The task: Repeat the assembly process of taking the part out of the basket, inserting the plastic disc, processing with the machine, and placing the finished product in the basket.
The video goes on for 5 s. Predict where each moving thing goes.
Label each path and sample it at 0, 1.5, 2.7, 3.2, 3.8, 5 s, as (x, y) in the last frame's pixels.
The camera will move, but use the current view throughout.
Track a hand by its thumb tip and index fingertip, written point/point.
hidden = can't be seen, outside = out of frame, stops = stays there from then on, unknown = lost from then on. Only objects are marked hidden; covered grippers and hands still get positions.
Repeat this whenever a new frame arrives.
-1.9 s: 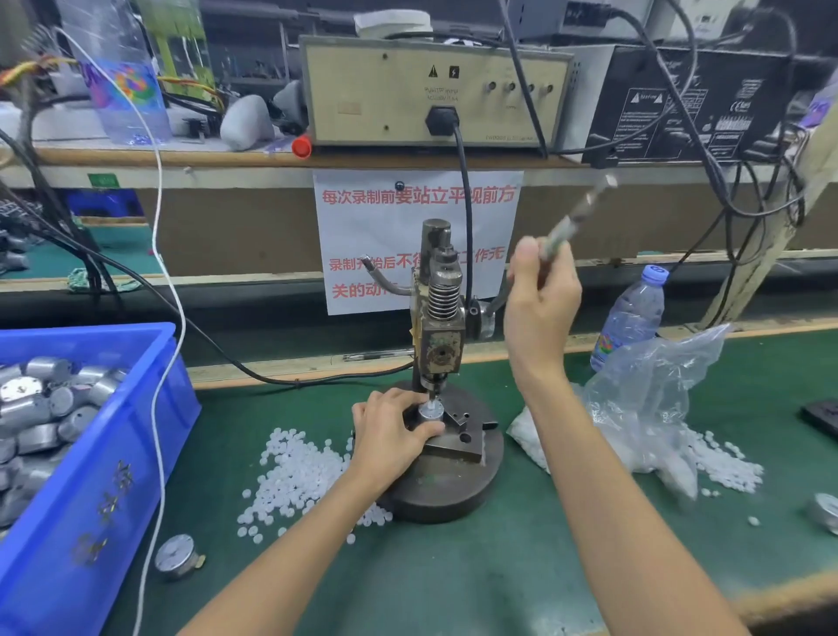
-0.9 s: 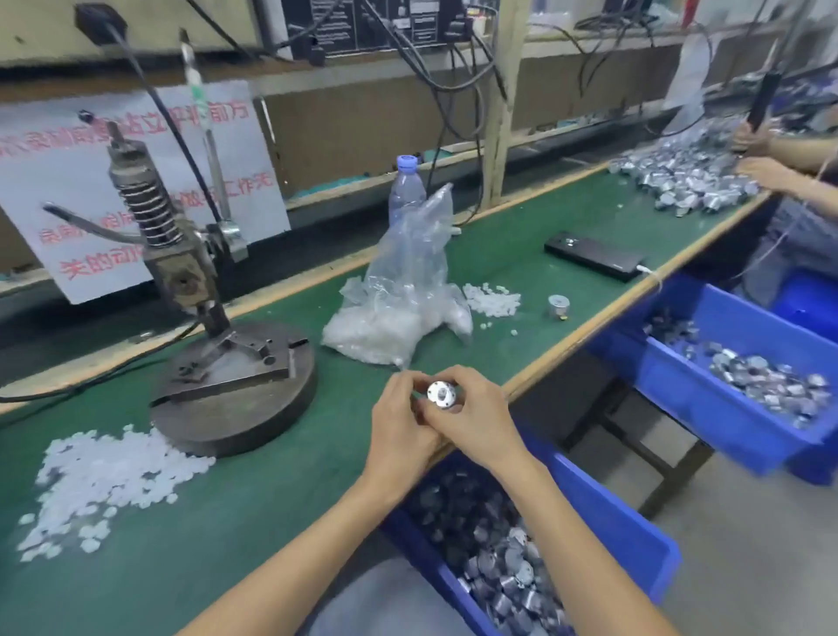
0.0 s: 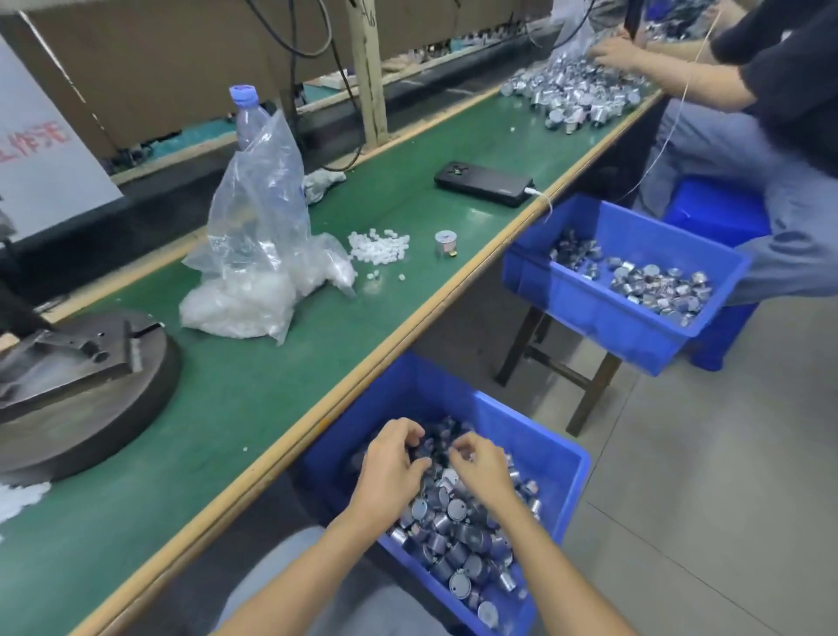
right hand: (451, 450)/(450, 450) outside outside outside outside outside

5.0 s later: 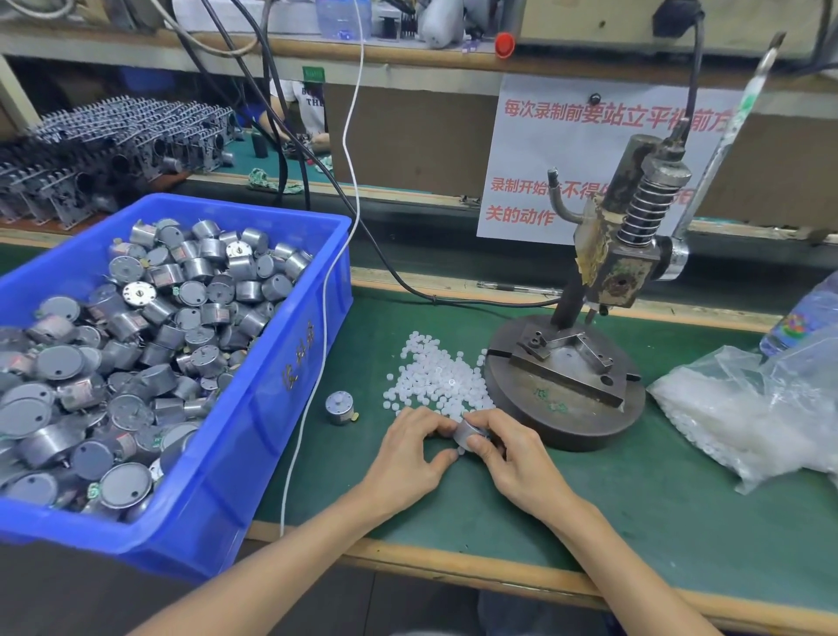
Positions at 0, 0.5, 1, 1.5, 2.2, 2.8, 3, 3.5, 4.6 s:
metal press lever: (724, 147) (724, 147) (724, 147) (724, 147) (724, 147) (727, 148) (800, 163) (816, 235) (731, 150)
small round metal motor: (466, 434) (461, 440) (484, 418) (573, 341) (574, 344) (575, 346) (575, 345) (574, 346) (621, 399)
left hand: (458, 445)/(459, 428) (454, 445)/(454, 431) (490, 439)/(492, 404) (578, 336)/(568, 316) (588, 354)/(579, 333) (587, 354)/(575, 333) (586, 353)/(573, 332) (585, 354)/(571, 331) (611, 411)/(625, 392)
right hand: (469, 433)/(463, 425) (464, 444)/(458, 431) (491, 418)/(488, 411) (595, 373)/(587, 353) (644, 325)/(630, 307) (732, 107)/(726, 102) (819, 109)/(798, 139) (832, 209)/(808, 225) (603, 399)/(618, 397)

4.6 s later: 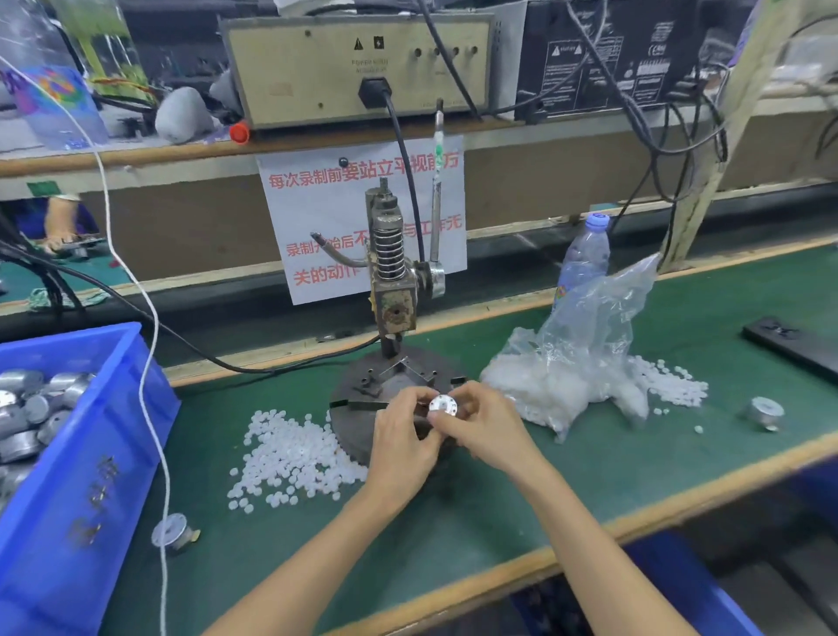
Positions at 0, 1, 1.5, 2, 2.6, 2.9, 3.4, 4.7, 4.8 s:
small round metal motor: (443, 408) (724, 627) outside hidden hidden hidden hidden hidden hidden
left hand: (440, 422)/(442, 401) outside/(733, 628) outside/(687, 621) (678, 629)/(671, 598) (668, 507)/(663, 478) (480, 393)/(476, 372) (131, 347)/(112, 325) outside outside
right hand: (428, 414)/(441, 407) (706, 622)/(714, 624) outside outside (693, 443)/(689, 456) (511, 360)/(511, 373) (177, 359)/(182, 369) outside outside

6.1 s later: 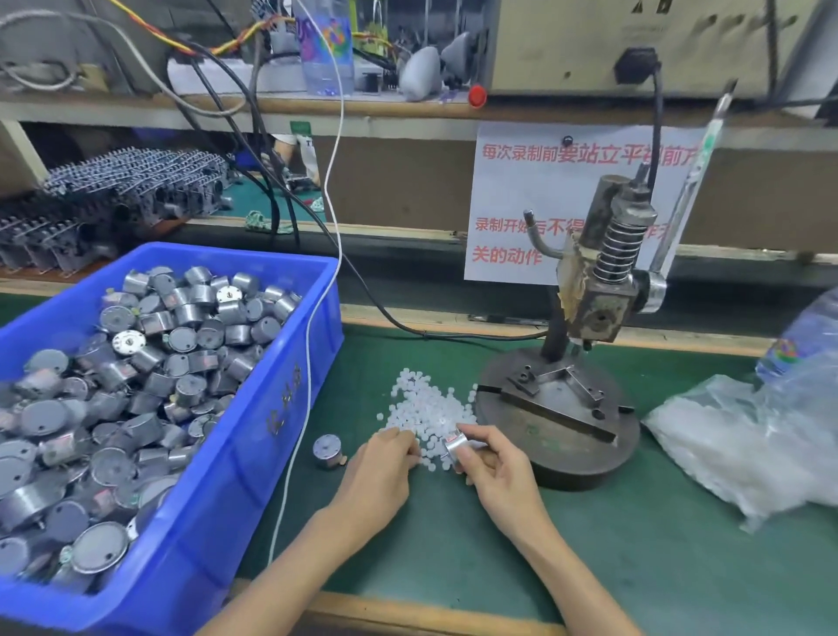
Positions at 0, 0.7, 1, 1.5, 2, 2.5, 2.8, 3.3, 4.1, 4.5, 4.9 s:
metal press lever: (691, 184) (691, 184) (691, 184) (691, 184) (691, 184) (691, 184) (691, 184) (782, 248) (692, 188) stops
small round metal motor: (457, 445) (457, 470) (455, 474) (441, 477) (520, 437) (562, 380) (562, 380) (563, 379) (564, 378) (581, 412) (769, 576)
left hand: (414, 446)/(418, 453) (429, 467)/(437, 461) (433, 478)/(441, 463) (441, 492)/(447, 456) (524, 452)/(539, 413) (581, 391)/(561, 360) (573, 391)/(562, 366) (574, 393)/(564, 371) (577, 391)/(565, 365) (591, 427)/(585, 402) (769, 602)/(782, 574)
right hand: (454, 447)/(453, 431) (456, 472)/(450, 452) (453, 476)/(449, 459) (451, 484)/(440, 461) (527, 396)/(520, 421) (611, 419)/(602, 409) (743, 214)/(743, 185) (793, 207)/(768, 238) (682, 268)/(695, 225) (598, 423)/(609, 402) (737, 564)/(746, 548)

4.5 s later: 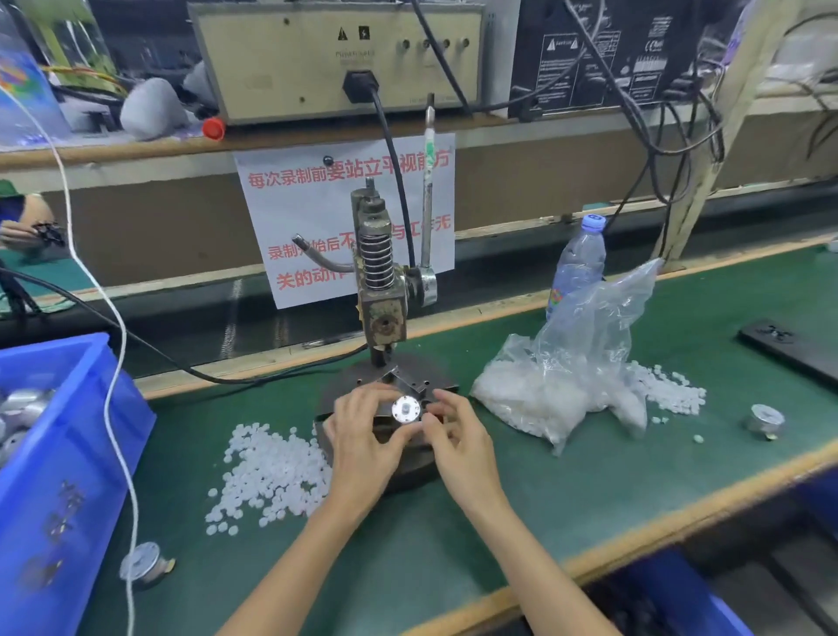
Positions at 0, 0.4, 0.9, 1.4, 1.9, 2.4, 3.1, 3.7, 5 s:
small round metal motor: (406, 410) (564, 492) outside outside hidden hidden hidden hidden hidden
left hand: (418, 421)/(407, 401) (570, 513)/(568, 488) outside outside (701, 558)/(691, 577) (300, 326)/(312, 330) outside outside (307, 496)/(311, 509)
right hand: (422, 416)/(425, 393) (544, 493)/(546, 477) outside outside (747, 547)/(743, 529) (317, 326)/(302, 320) outside outside (316, 489)/(310, 462)

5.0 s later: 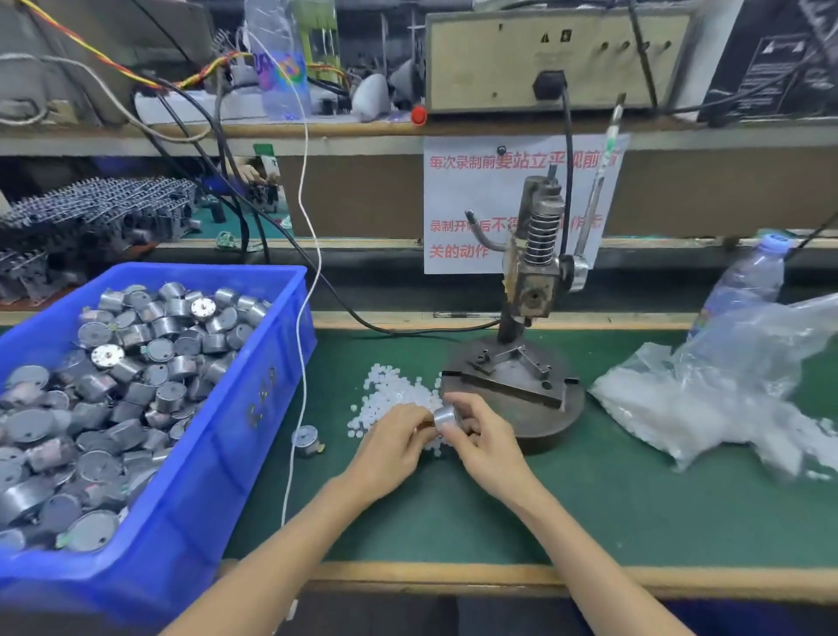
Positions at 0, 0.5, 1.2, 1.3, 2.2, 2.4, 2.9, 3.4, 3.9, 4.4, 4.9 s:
small round metal motor: (445, 418) (454, 442) (450, 451) (448, 451) (444, 451) (440, 455) (430, 455) (444, 445) (447, 444) (507, 384) (515, 357)
left hand: (431, 430)/(434, 439) (443, 452)/(439, 450) (432, 454)/(431, 456) (427, 448)/(429, 453) (431, 454)/(429, 452) (426, 451)/(428, 445) (414, 452)/(429, 423) (425, 464)/(427, 451) (437, 457)/(430, 457) (501, 385)/(510, 372) (523, 348)/(514, 339)
right hand: (441, 425)/(439, 402) (455, 446)/(453, 429) (450, 453)/(447, 436) (450, 453)/(447, 438) (442, 454)/(439, 439) (438, 458)/(432, 440) (439, 465)/(426, 444) (449, 444)/(445, 441) (451, 435)/(443, 440) (516, 355)/(493, 380) (534, 374)/(528, 360)

